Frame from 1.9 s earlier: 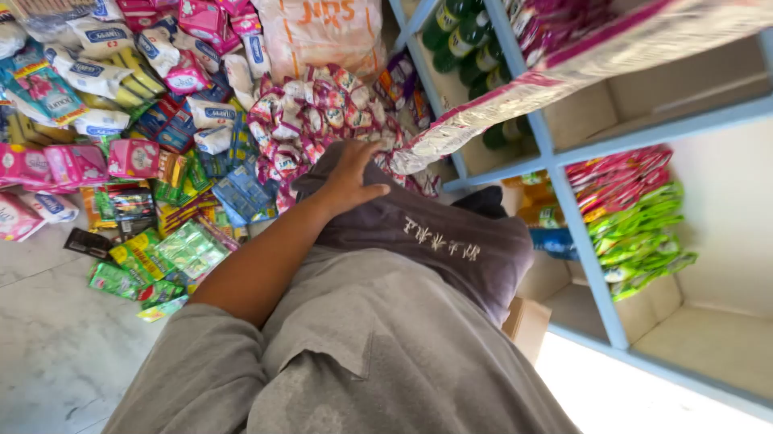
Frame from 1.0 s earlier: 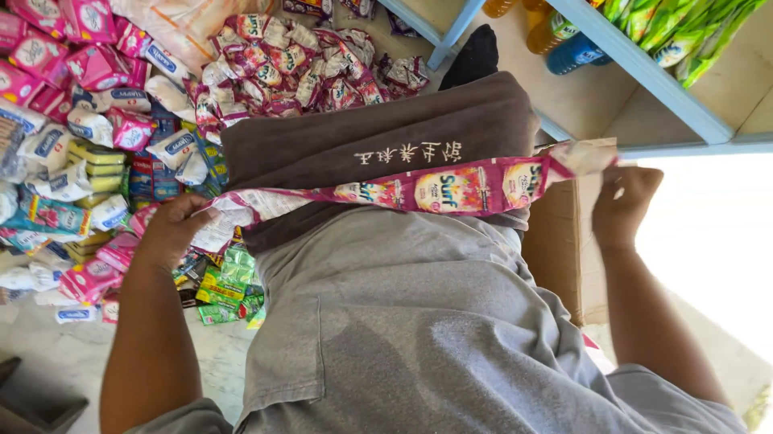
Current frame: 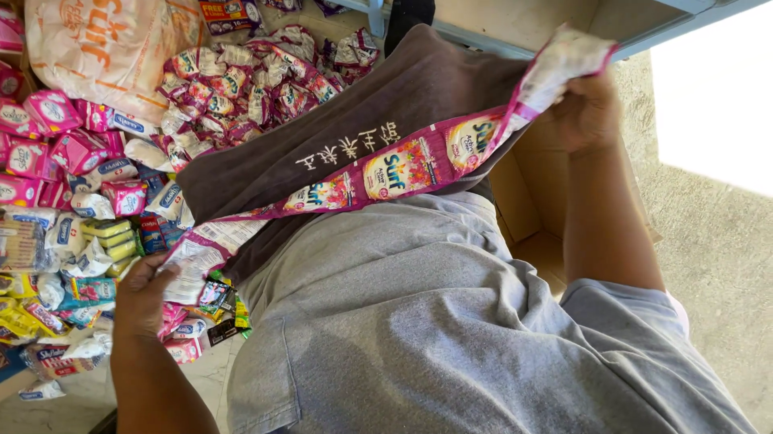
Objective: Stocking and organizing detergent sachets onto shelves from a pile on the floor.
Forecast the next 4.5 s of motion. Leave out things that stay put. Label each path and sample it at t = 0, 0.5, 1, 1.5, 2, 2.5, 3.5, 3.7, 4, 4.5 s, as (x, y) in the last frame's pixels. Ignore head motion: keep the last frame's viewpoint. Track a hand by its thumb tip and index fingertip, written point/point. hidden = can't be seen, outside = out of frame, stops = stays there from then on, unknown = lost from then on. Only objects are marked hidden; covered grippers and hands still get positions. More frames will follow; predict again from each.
pink Surf detergent sachet strip: (362, 183) (379, 178) (393, 172) (394, 158) (426, 155) (436, 120) (369, 159) (365, 166) (371, 166) (370, 158)
left hand: (178, 268)/(175, 259) (213, 270)/(209, 262) (199, 264)/(194, 257) (214, 255)/(210, 248) (188, 263)/(185, 247) (250, 244)/(249, 235) (257, 248)/(252, 241) (258, 252)/(253, 247) (239, 248)/(231, 243) (226, 225)/(219, 220)
right hand: (574, 85)/(572, 48) (581, 104)/(555, 88) (727, 37)/(679, 36) (590, 73)/(571, 54) outside outside (429, 150)/(418, 114) (463, 111)/(480, 61) (513, 81)/(523, 59) (545, 62)/(526, 58)

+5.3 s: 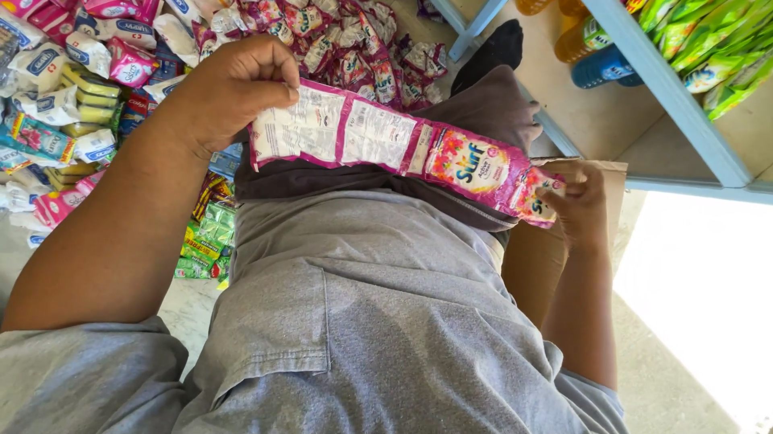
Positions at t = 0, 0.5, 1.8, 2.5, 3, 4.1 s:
pink Surf detergent sachet strip: (413, 147) (397, 143) (418, 152) (491, 177) (467, 169) (463, 180)
left hand: (293, 96)/(291, 88) (262, 107)/(257, 96) (357, 116)/(356, 104) (529, 140)/(544, 133) (420, 158)/(434, 143) (406, 169)/(417, 142)
right hand: (540, 191)/(570, 166) (445, 189)/(452, 150) (442, 170)/(440, 152) (562, 188)/(551, 169) (506, 169)/(508, 148) (529, 195)/(527, 168)

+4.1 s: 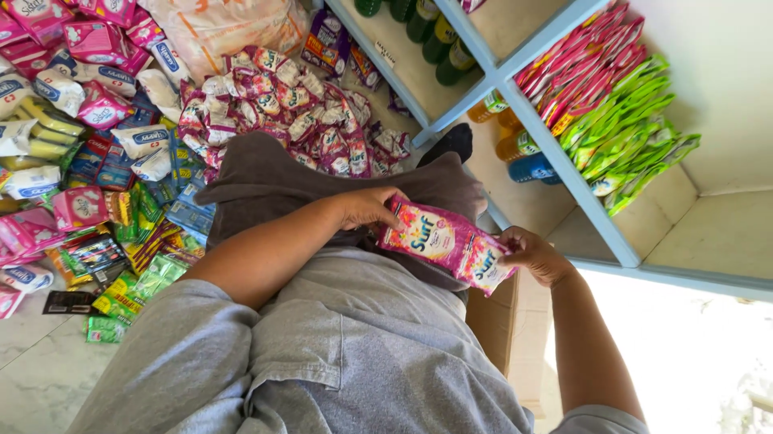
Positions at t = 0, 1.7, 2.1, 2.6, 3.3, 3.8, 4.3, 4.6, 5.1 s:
pink Surf detergent sachet strip: (447, 244) outside outside outside (531, 28) (534, 4) outside outside outside
left hand: (402, 228)/(411, 207) (471, 49)/(468, 15) (473, 37)/(470, 5) (470, 26)/outside (424, 56)/(424, 24) (351, 79)/(354, 65) (301, 62)/(305, 51) (296, 75)/(297, 65) (346, 121)/(353, 113)
right hand: (501, 261)/(496, 239) outside unknown

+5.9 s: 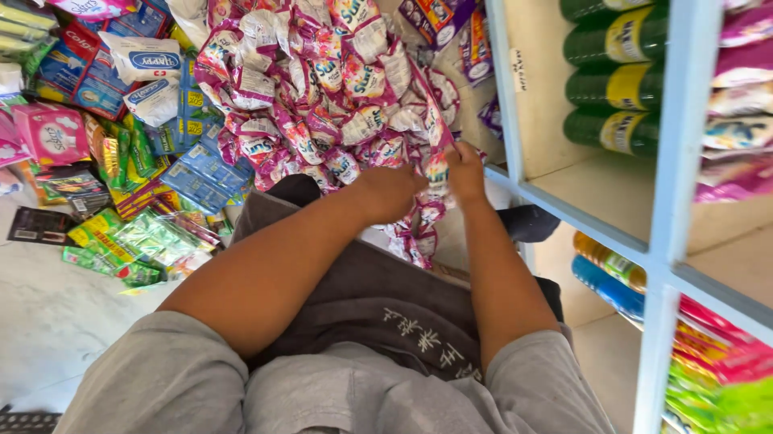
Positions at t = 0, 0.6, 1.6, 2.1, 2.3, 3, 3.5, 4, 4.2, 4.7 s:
pink Surf detergent sachet strip: (435, 127) (453, 159) (596, 306) (711, 425) outside (465, 406) (458, 412) (463, 394) (455, 389) (439, 374)
dark brown towel with embroidered characters: (386, 301) (386, 301) (386, 301) (386, 301) (386, 301) (386, 301) (386, 301) (386, 301) (458, 376) outside
left hand: (410, 200)/(423, 185) (398, 196)/(411, 178) (417, 205)/(425, 172) (427, 310)/(439, 294) (372, 328)/(371, 328) (284, 337)/(298, 346) (267, 347)/(279, 355) (273, 339)/(288, 343) (268, 328)/(283, 327) (269, 319)/(280, 322)
right hand: (448, 148)/(450, 152) (477, 172)/(485, 172) unknown

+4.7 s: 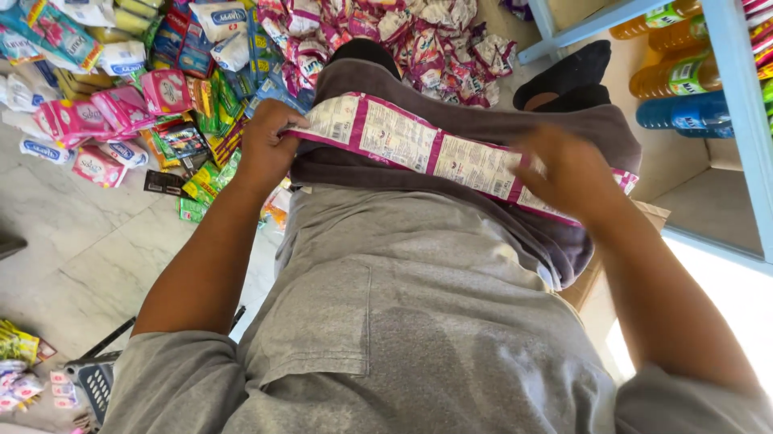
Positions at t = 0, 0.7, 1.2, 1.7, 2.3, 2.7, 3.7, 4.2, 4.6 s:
pink Surf detergent sachet strip: (465, 163) (489, 142) (489, 162) (476, 159) (502, 173) (556, 193) (601, 236) (621, 237) (518, 197)
dark brown towel with embroidered characters: (459, 127) (459, 127) (500, 132) (478, 123) stops
left hand: (295, 135)/(302, 126) (297, 132)/(304, 124) (307, 107)/(320, 96) (299, 142)/(310, 128) (297, 118)/(298, 99) (312, 125)/(319, 106) (353, 144)/(357, 116) (362, 146)/(366, 122) (360, 149)/(362, 126)
right hand: (513, 170)/(514, 147) (348, 92)/(348, 72) (329, 231)/(320, 216) (612, 228)/(607, 231) (650, 248)/(647, 217) (746, 282)/(749, 251) outside outside (623, 237)/(635, 208)

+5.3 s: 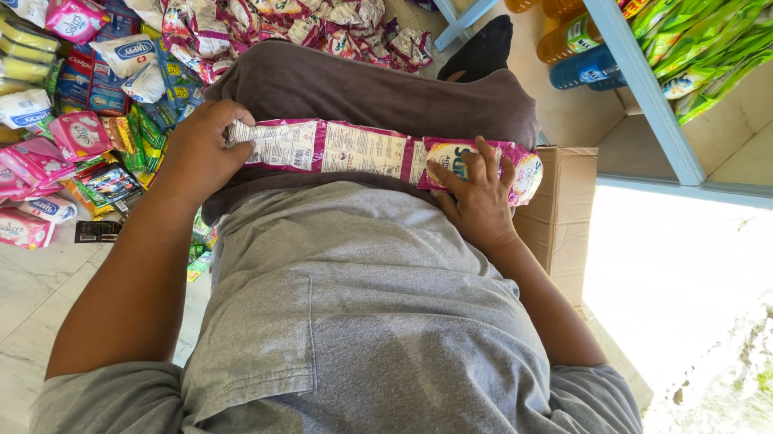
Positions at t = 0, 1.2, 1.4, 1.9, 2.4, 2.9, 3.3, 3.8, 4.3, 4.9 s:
pink Surf detergent sachet strip: (399, 157) (437, 156) (485, 157) (507, 180) (474, 163) (485, 165) (468, 173) (489, 163) (459, 157) (467, 156)
left hand: (252, 147)/(247, 123) (360, 96)/(363, 73) (485, 99)/(494, 77) (562, 157)/(581, 151) (413, 149)/(418, 117) (413, 157)/(421, 132) (394, 157)/(405, 138) (404, 171)/(413, 147) (405, 159)/(413, 147) (411, 162)/(416, 149)
right hand: (433, 195)/(431, 164) (429, 189)/(430, 163) (535, 165)/(520, 146) (590, 188)/(563, 164) (559, 149)/(532, 135) (550, 164)/(546, 148) (517, 209)/(537, 183) (572, 153)/(566, 137) (530, 159)/(507, 152) (537, 142)/(522, 137)

